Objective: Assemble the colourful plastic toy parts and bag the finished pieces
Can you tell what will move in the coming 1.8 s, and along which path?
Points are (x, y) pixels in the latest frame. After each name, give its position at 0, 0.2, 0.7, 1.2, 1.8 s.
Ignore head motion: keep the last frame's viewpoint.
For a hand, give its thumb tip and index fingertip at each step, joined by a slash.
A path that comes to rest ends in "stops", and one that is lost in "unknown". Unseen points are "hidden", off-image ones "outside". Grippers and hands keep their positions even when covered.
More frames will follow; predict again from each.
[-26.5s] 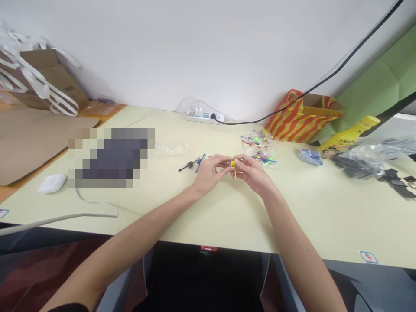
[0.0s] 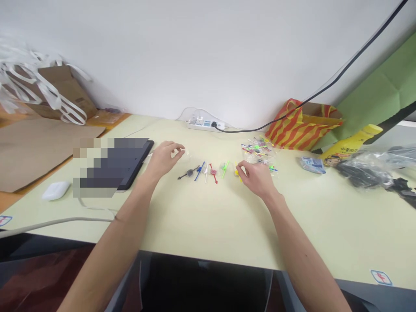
left hand: (186, 152)/(186, 151) (188, 159)/(185, 143) (188, 164)/(185, 146) (182, 164)/(176, 144) (181, 158)/(178, 140)
right hand: (239, 168)/(239, 170) (237, 168)/(238, 171) (206, 186)/(208, 190) (193, 176)/(192, 171) (200, 174)/(196, 168)

